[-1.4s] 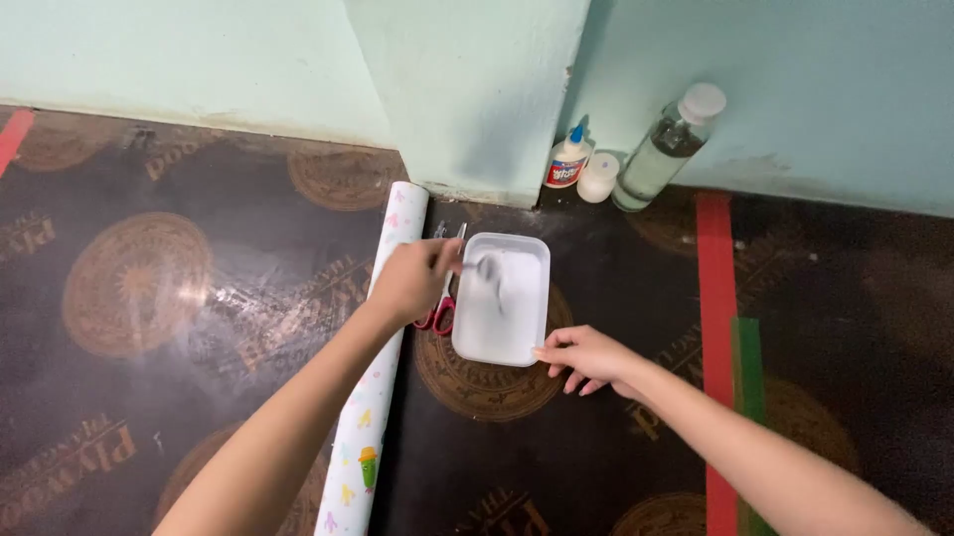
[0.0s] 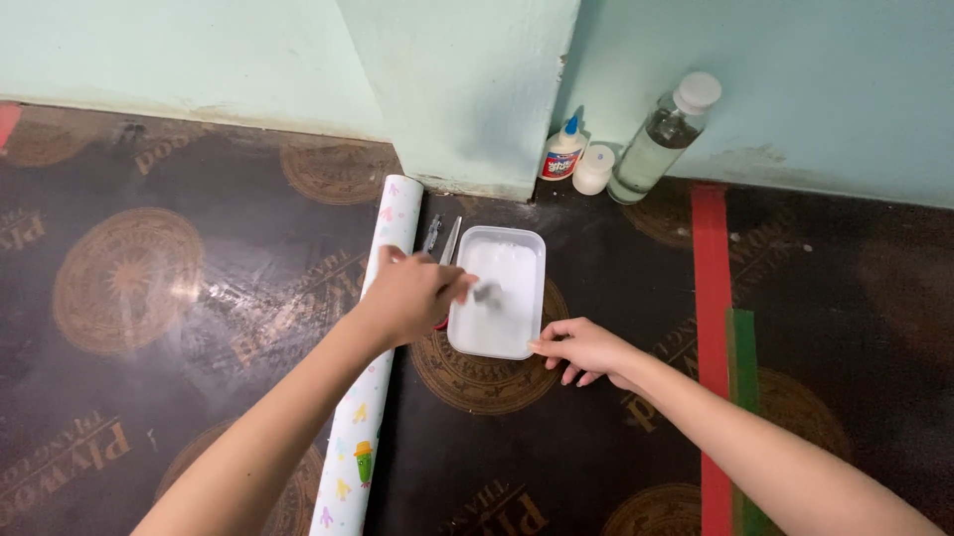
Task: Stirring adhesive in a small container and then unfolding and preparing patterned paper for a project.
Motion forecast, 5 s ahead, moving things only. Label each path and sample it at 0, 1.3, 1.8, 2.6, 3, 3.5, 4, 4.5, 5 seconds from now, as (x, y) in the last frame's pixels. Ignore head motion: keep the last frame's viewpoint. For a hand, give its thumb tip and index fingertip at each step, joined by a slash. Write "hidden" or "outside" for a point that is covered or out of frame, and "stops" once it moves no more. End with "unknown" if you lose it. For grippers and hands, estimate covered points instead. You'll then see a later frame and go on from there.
metal spoon: (479, 290) (475, 297) (481, 286) (487, 320) (470, 270) (510, 281) (504, 329) (480, 308) (475, 273)
left hand: (467, 280)/(454, 305) (460, 313)/(443, 319) (462, 311)/(457, 306) (472, 336)/(463, 328) (473, 293)/(456, 302) (504, 292)/(487, 295) (498, 328)/(483, 343) (448, 276)/(456, 304) (445, 252)/(458, 277)

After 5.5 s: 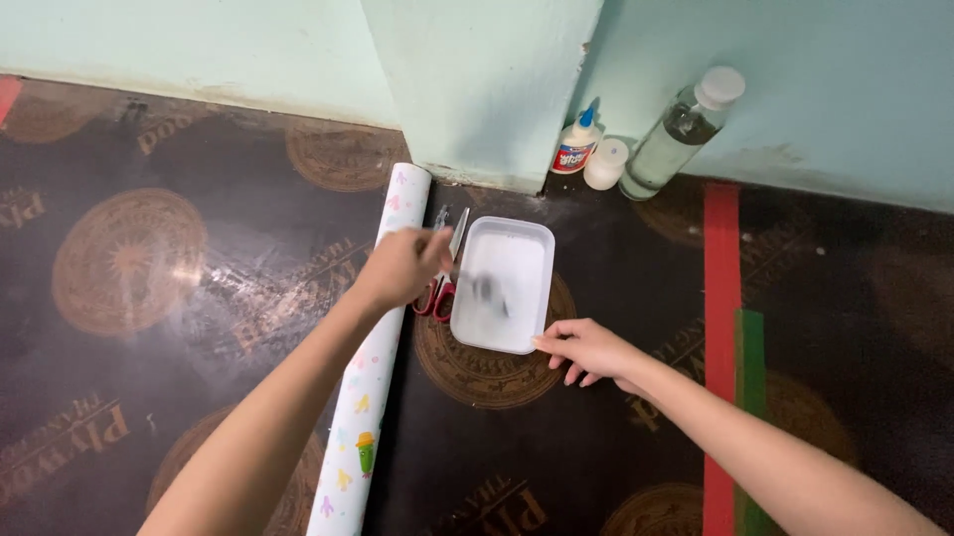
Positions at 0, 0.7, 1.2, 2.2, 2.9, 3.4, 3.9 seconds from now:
metal spoon: (471, 280) (472, 258) (511, 267) (505, 255) (520, 262) (483, 260) (511, 261)
left hand: (448, 242)/(448, 273) (462, 236)/(462, 261) (501, 264)/(504, 285) (520, 293)/(503, 295) (531, 301)/(516, 298) (503, 300)/(488, 300) (522, 302)/(507, 297)

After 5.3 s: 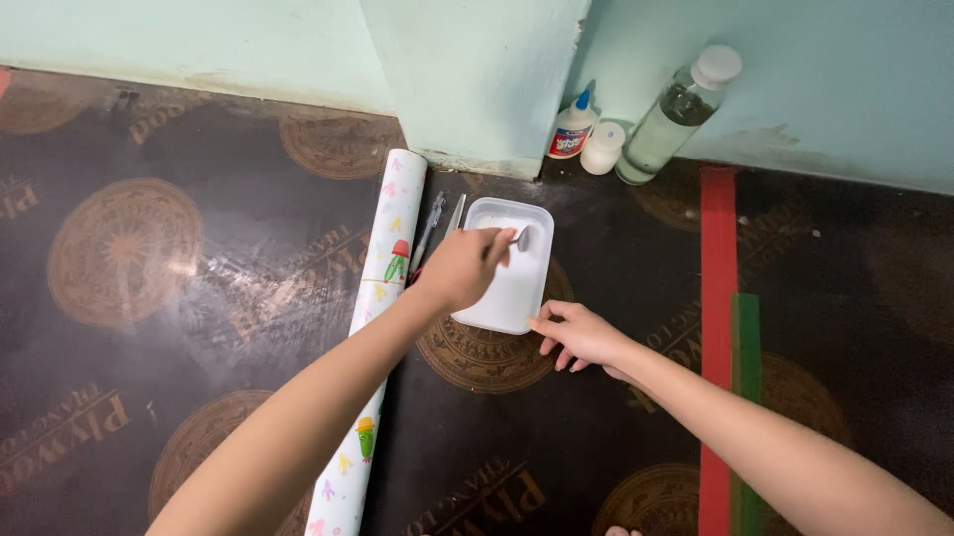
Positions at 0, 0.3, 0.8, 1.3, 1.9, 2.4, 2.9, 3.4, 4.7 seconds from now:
metal spoon: (516, 240) (497, 301) (486, 264) (476, 231) (491, 245) (474, 301) (473, 278) (476, 261) (482, 274)
left hand: (514, 231)/(502, 266) (510, 265)/(493, 294) (534, 264)/(525, 265) (474, 245)/(466, 246) (497, 299)/(497, 299) (524, 346)/(524, 343) (515, 334)/(493, 330) (513, 291)/(495, 305) (499, 306)/(481, 319)
right hand: (532, 319)/(537, 329) (533, 320)/(537, 329) (533, 320)/(536, 330) (525, 322)/(539, 290) (529, 323)/(543, 278) stops

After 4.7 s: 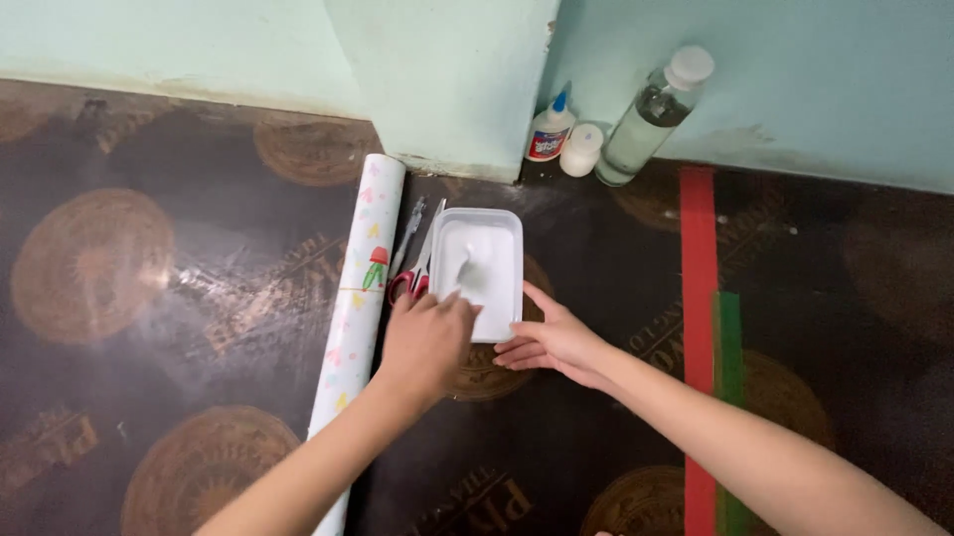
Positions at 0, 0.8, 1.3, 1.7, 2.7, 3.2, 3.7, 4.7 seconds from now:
metal spoon: (462, 280) (454, 262) (450, 272) (458, 274) (449, 304) (454, 283) (432, 269) (436, 296)
left hand: (480, 312)/(462, 326) (434, 295)/(436, 296) (433, 286)/(427, 293) (444, 279)/(445, 288) (431, 287)/(436, 302) (432, 281)/(439, 290) (409, 255)/(414, 261) (419, 279)/(426, 292)
right hand: (510, 328)/(519, 282) (515, 325)/(525, 298) (513, 324)/(526, 303) (510, 326)/(524, 308) (510, 323)/(522, 311) (510, 324)/(518, 327) (511, 324)/(516, 336) (510, 327)/(512, 341)

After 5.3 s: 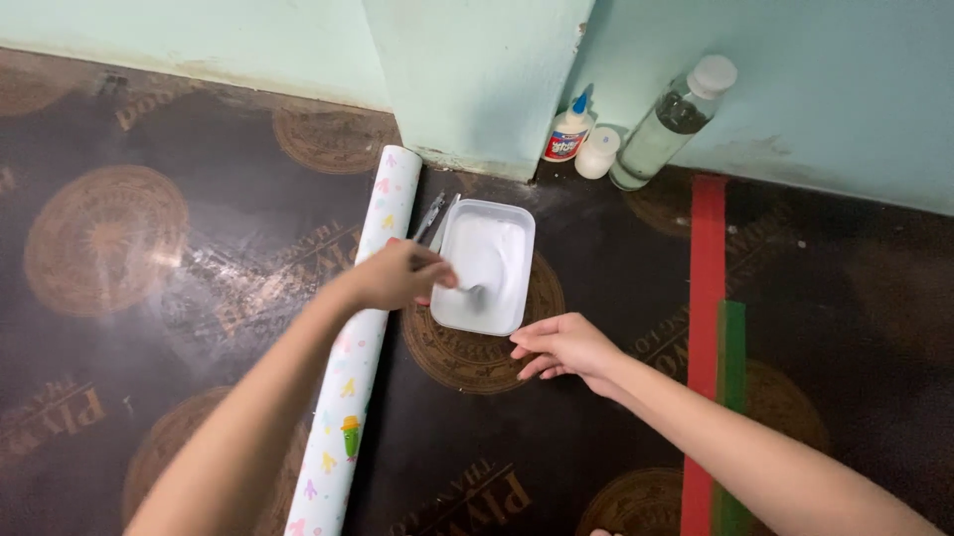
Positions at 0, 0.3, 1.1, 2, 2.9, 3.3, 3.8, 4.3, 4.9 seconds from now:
metal spoon: (464, 289) (473, 280) (465, 256) (457, 253) (461, 255) (467, 246) (469, 249) (466, 277) (449, 231)
translucent rectangular plastic container: (483, 268) (485, 267) (485, 267) (506, 266) (509, 270) stops
left hand: (451, 270)/(455, 279) (459, 258)/(466, 271) (450, 236)/(436, 246) (428, 227)/(439, 237) (448, 218)/(445, 239) (464, 212)/(460, 218) (456, 217)/(454, 229) (463, 240)/(462, 244) (426, 191)/(432, 205)
right hand: (519, 339)/(514, 338) (533, 314)/(527, 337) (503, 323)/(515, 331) (548, 307)/(556, 283) stops

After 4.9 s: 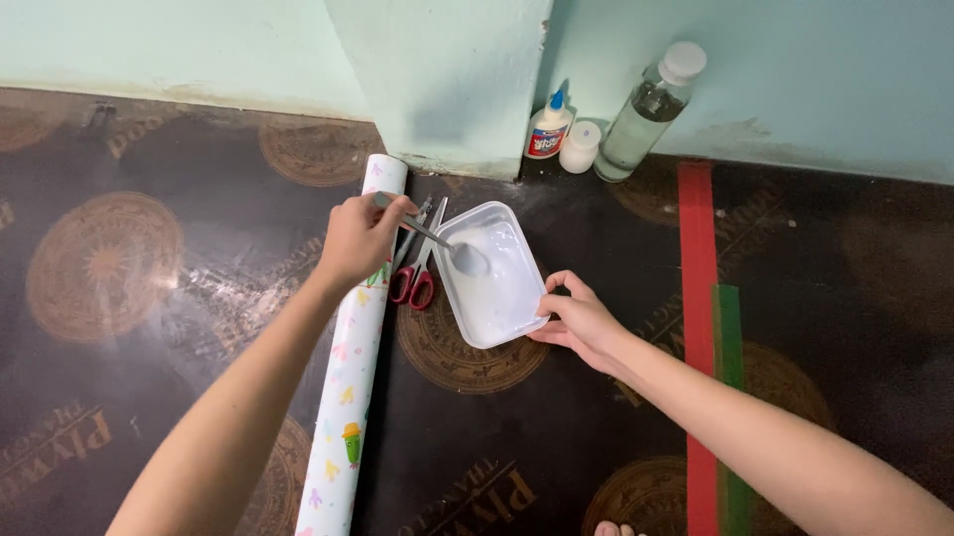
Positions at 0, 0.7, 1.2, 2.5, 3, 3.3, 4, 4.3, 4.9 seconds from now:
metal spoon: (432, 237) (416, 247) (430, 218) (443, 271) (459, 257) (463, 265) (454, 235) (458, 227) (463, 266)
left hand: (406, 199)/(414, 212) (417, 216)/(427, 243) (421, 182)/(420, 196) (426, 219)/(422, 249) (426, 227)/(446, 248) (439, 235)/(452, 254) (436, 199)/(441, 217) (456, 194)/(455, 199) (457, 227)/(459, 245)

